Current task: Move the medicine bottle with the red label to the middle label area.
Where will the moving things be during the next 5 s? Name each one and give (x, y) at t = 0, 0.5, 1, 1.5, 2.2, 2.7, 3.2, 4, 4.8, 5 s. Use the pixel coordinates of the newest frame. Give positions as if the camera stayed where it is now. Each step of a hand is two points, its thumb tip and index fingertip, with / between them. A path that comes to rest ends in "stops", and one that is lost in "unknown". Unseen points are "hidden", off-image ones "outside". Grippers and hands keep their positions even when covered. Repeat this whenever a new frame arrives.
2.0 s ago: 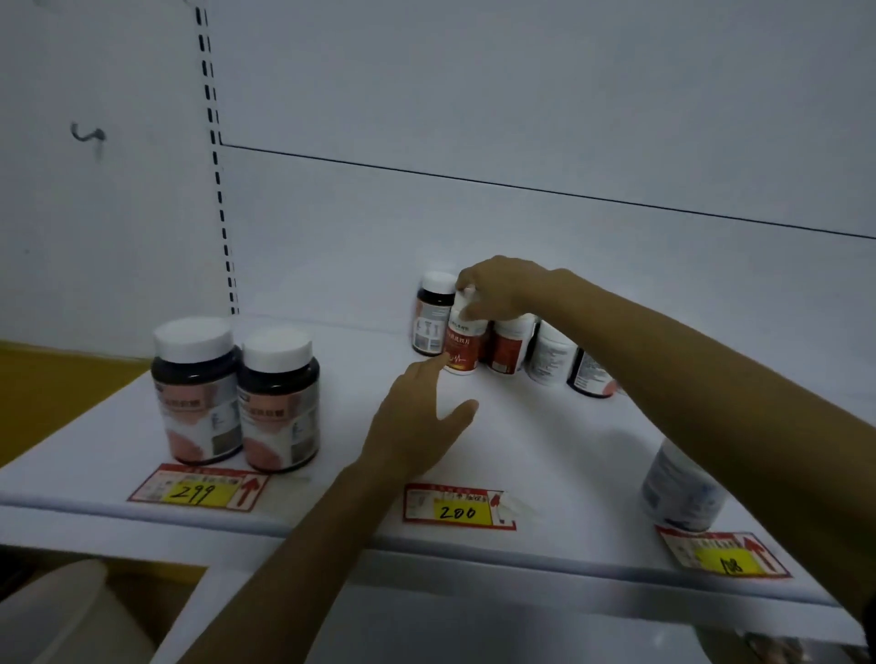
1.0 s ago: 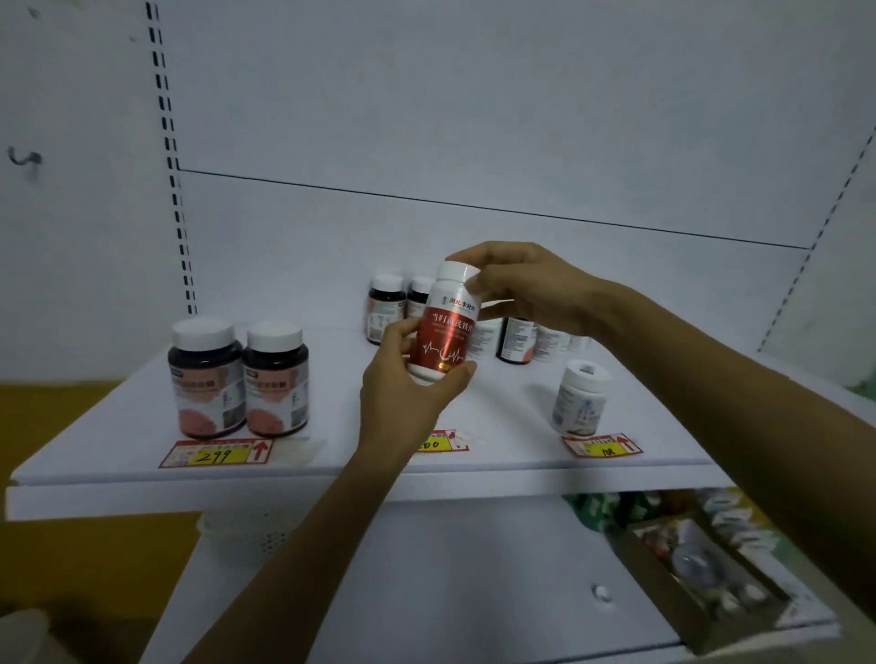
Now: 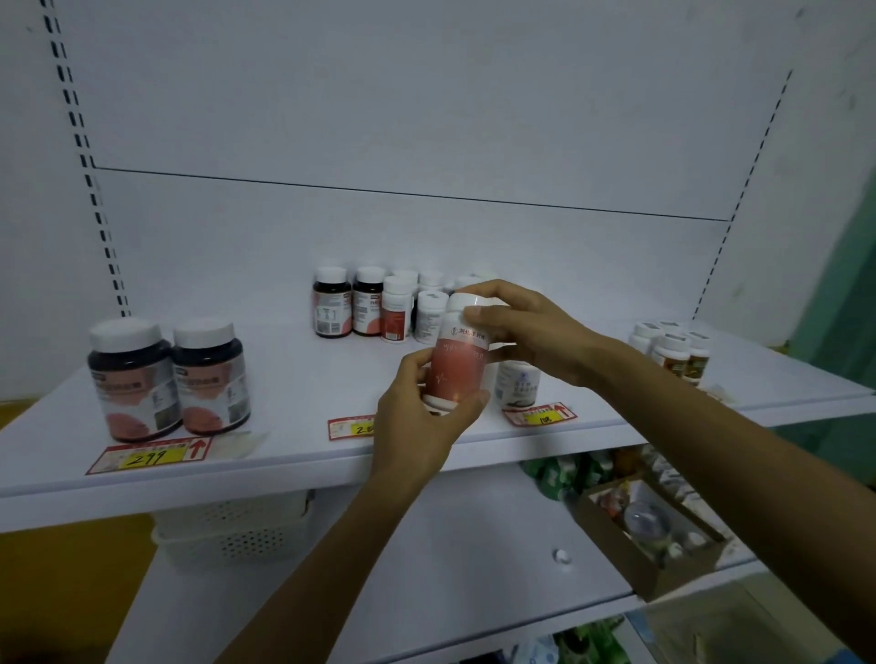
white bottle with red label: (458, 355) (363, 358) (341, 366) (338, 364) (367, 367) stops
white bottle with red label: (396, 311) (396, 311) (396, 311) (396, 311) (396, 311) (396, 311) (411, 306) (501, 273) (458, 365) (448, 372)
left hand: (485, 388)/(440, 344) (381, 388)/(343, 353) (362, 398)/(323, 364) (361, 388)/(307, 344) (438, 281)/(409, 235) (442, 358)/(415, 330) (428, 356)/(399, 329) (496, 293)/(474, 271) unknown
right hand: (464, 312)/(454, 298) (358, 338)/(345, 309) (335, 349)/(326, 317) (333, 350)/(334, 316) (403, 274)/(391, 259) (416, 280)/(401, 259) (397, 296)/(392, 275) (454, 205)/(461, 232) (455, 380)/(438, 373) (441, 392)/(420, 383)

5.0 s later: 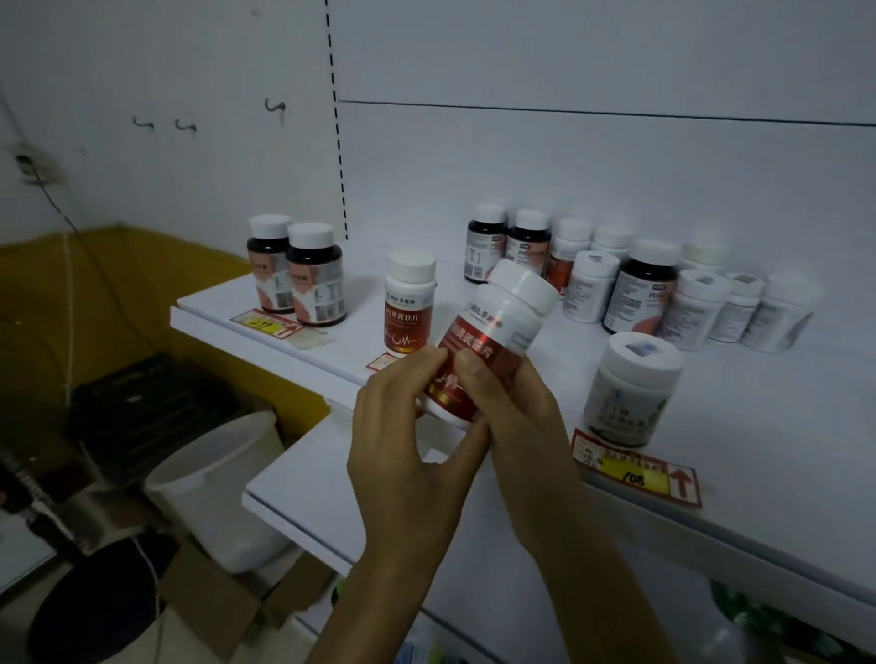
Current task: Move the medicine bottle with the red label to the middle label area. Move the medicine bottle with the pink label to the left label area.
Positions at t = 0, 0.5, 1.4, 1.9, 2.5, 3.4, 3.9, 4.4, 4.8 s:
white bottle with red label: (490, 344) (503, 312) (454, 320) (457, 318) (451, 323) (444, 331) stops
dark bottle with pink label: (641, 290) (641, 290) (641, 290) (641, 290) (641, 290) (644, 294) (693, 208) (682, 140) (433, 32)
right hand: (467, 363)/(470, 348) (484, 337)/(501, 316) (425, 350)/(471, 317) (426, 351)/(471, 315) (473, 214)/(522, 160) (624, 261)/(637, 232) (688, 140)/(695, 127) (671, 43)/(667, 65) outside

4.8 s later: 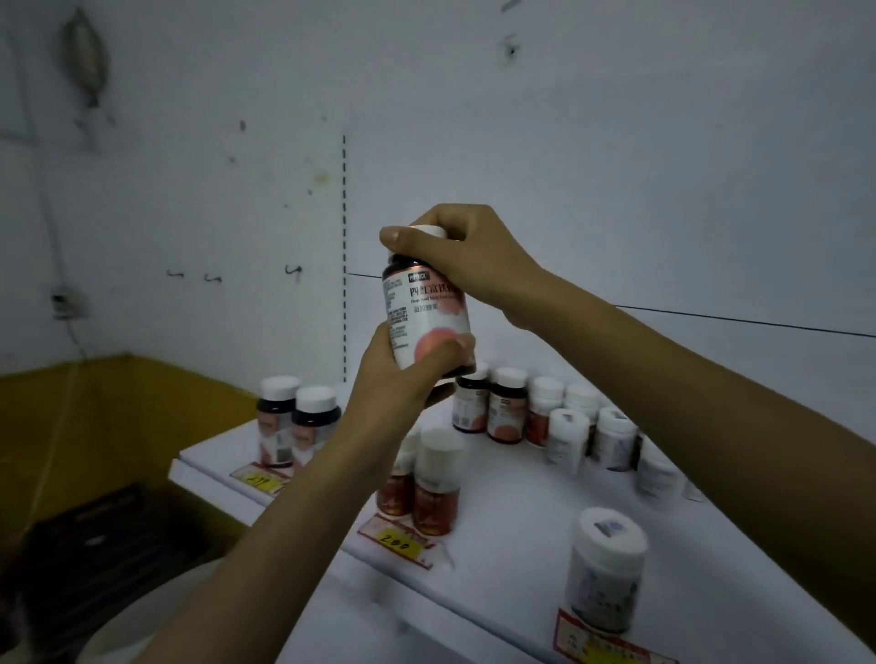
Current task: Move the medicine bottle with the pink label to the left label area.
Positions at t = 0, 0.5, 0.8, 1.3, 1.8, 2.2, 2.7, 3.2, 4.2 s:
dark bottle with pink label: (427, 304) (86, 339) (110, 333) (246, 327) (317, 394) (313, 396) (306, 400) (318, 381) (318, 381)
left hand: (469, 343)/(443, 312) (106, 378)/(105, 336) (118, 371)/(119, 331) (224, 340)/(232, 321) (295, 366)/(329, 376) (296, 376)/(328, 384) (298, 377)/(322, 395) (291, 374)/(306, 385) (406, 446)/(441, 396)
right hand: (382, 231)/(402, 248) (33, 256)/(68, 273) (81, 272)/(107, 288) (239, 298)/(258, 293) (308, 367)/(340, 365) (311, 369)/(335, 365) (302, 372)/(329, 369) (298, 349)/(335, 350) (435, 455)/(479, 433)

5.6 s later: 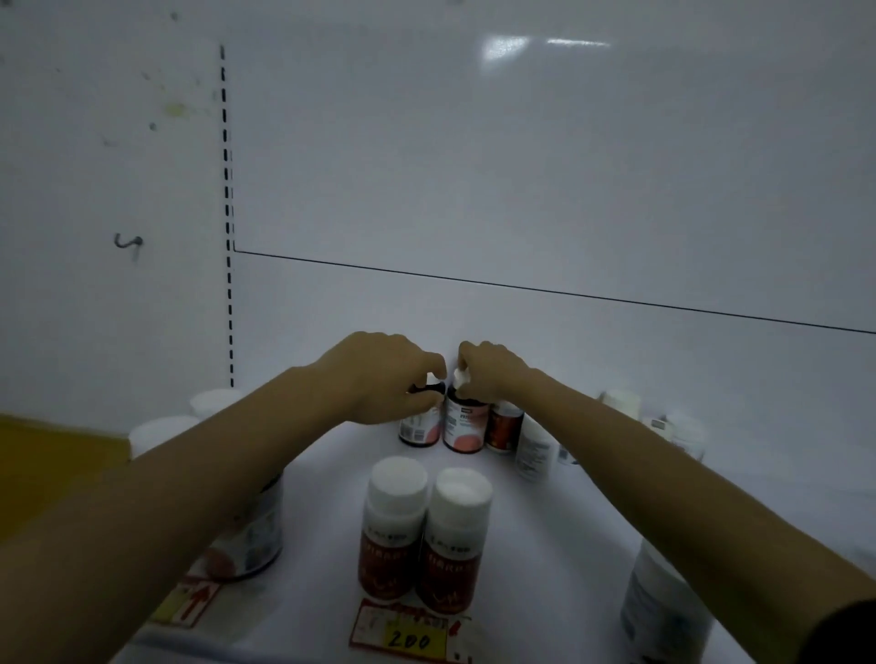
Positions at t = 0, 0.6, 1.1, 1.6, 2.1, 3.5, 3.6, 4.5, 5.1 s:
dark bottle with pink label: (467, 412) (549, 324) (592, 414) (574, 579) (407, 663) (279, 414) (277, 415) (282, 446) (282, 446)
dark bottle with pink label: (422, 418) (422, 418) (422, 418) (422, 418) (422, 418) (422, 418) (422, 418) (423, 405) (364, 303)
left hand: (444, 390)/(449, 365) (567, 362)/(505, 311) (616, 484)/(552, 423) outside/(545, 590) outside/(341, 619) (256, 441)/(259, 389) (258, 442)/(258, 401) (388, 405)/(384, 342) (372, 336)/(356, 265)
right hand: (455, 389)/(465, 362) (540, 258)/(557, 257) (707, 377)/(662, 354) (616, 588)/(566, 495) (493, 551)/(461, 446) (249, 416)/(292, 406) (246, 409)/(286, 411) (400, 379)/(412, 357) (346, 233)/(372, 254)

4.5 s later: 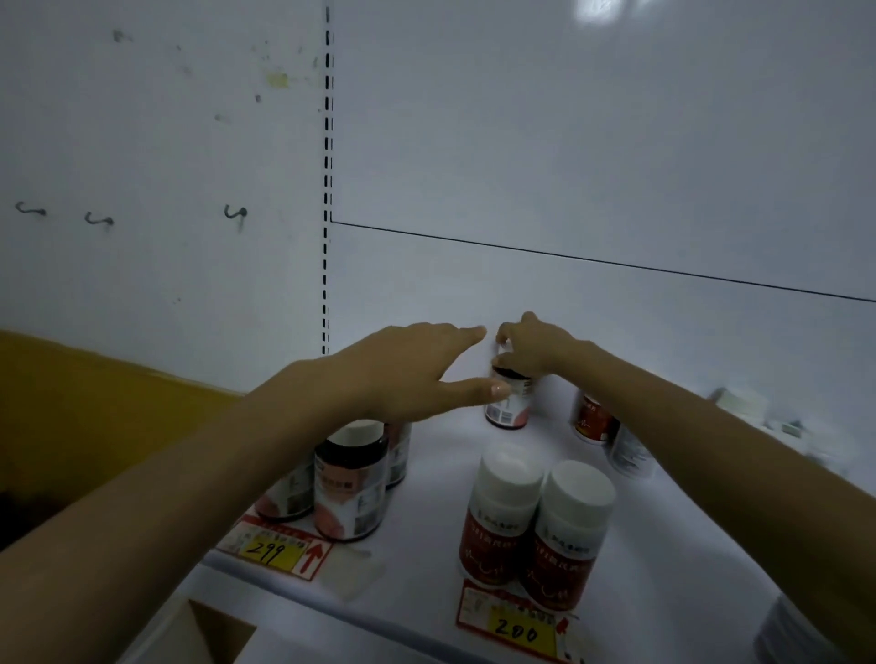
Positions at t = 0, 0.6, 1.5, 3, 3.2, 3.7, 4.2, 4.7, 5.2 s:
dark bottle with pink label: (511, 387) (474, 280) outside outside outside (42, 321) (298, 309) (355, 387) (341, 388)
left hand: (504, 390)/(491, 322) (497, 318)/(470, 239) outside outside outside outside/(44, 254) (304, 325)/(306, 272) (346, 387)/(362, 347) (341, 369)/(353, 347)
right hand: (491, 360)/(502, 337) (460, 204)/(483, 227) unknown

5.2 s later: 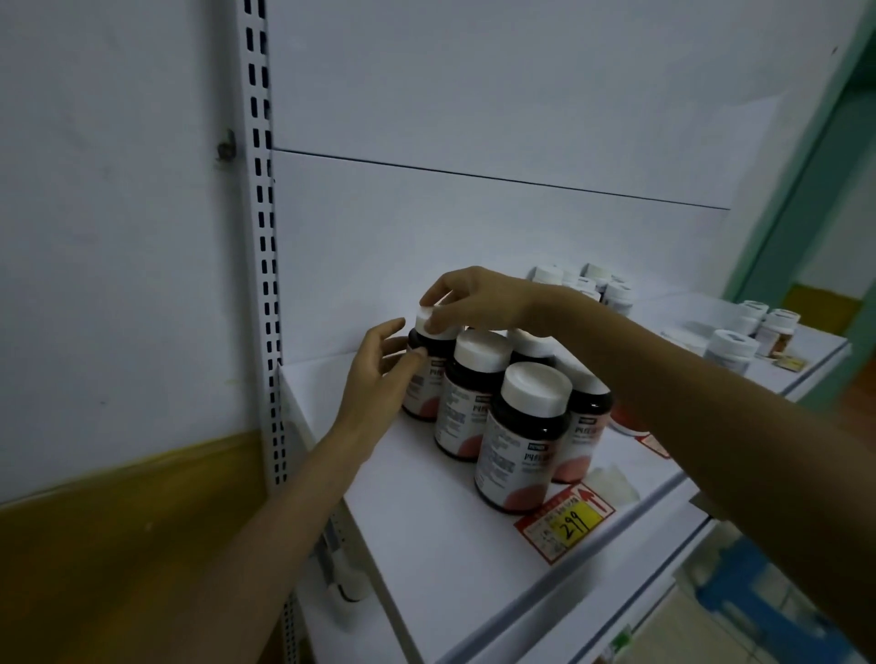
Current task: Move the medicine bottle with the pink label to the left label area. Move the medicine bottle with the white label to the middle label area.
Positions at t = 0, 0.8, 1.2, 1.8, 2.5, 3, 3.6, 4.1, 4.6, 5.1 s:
dark bottle with pink label: (430, 366) (434, 330) stops
white bottle with white label: (582, 309) (582, 309) (582, 309) (582, 309) (582, 314) (658, 244) (754, 253) (798, 288) (796, 302) (719, 351)
left hand: (417, 346)/(408, 318) (455, 271)/(437, 246) (708, 295)/(664, 245) (733, 308)/(699, 261) (665, 294)/(643, 271) (691, 215)/(664, 222) (792, 264)/(795, 224) (848, 302)/(838, 261) (846, 350)/(796, 302) (747, 377)/(690, 343)
right hand: (426, 322)/(420, 307) (470, 289)/(472, 259) (716, 291)/(695, 253) (728, 280)/(710, 255) (580, 300)/(584, 288) (674, 211)/(668, 211) (770, 232)/(743, 228) (829, 287)/(794, 271) (845, 302)/(809, 288) (748, 354)/(734, 334)

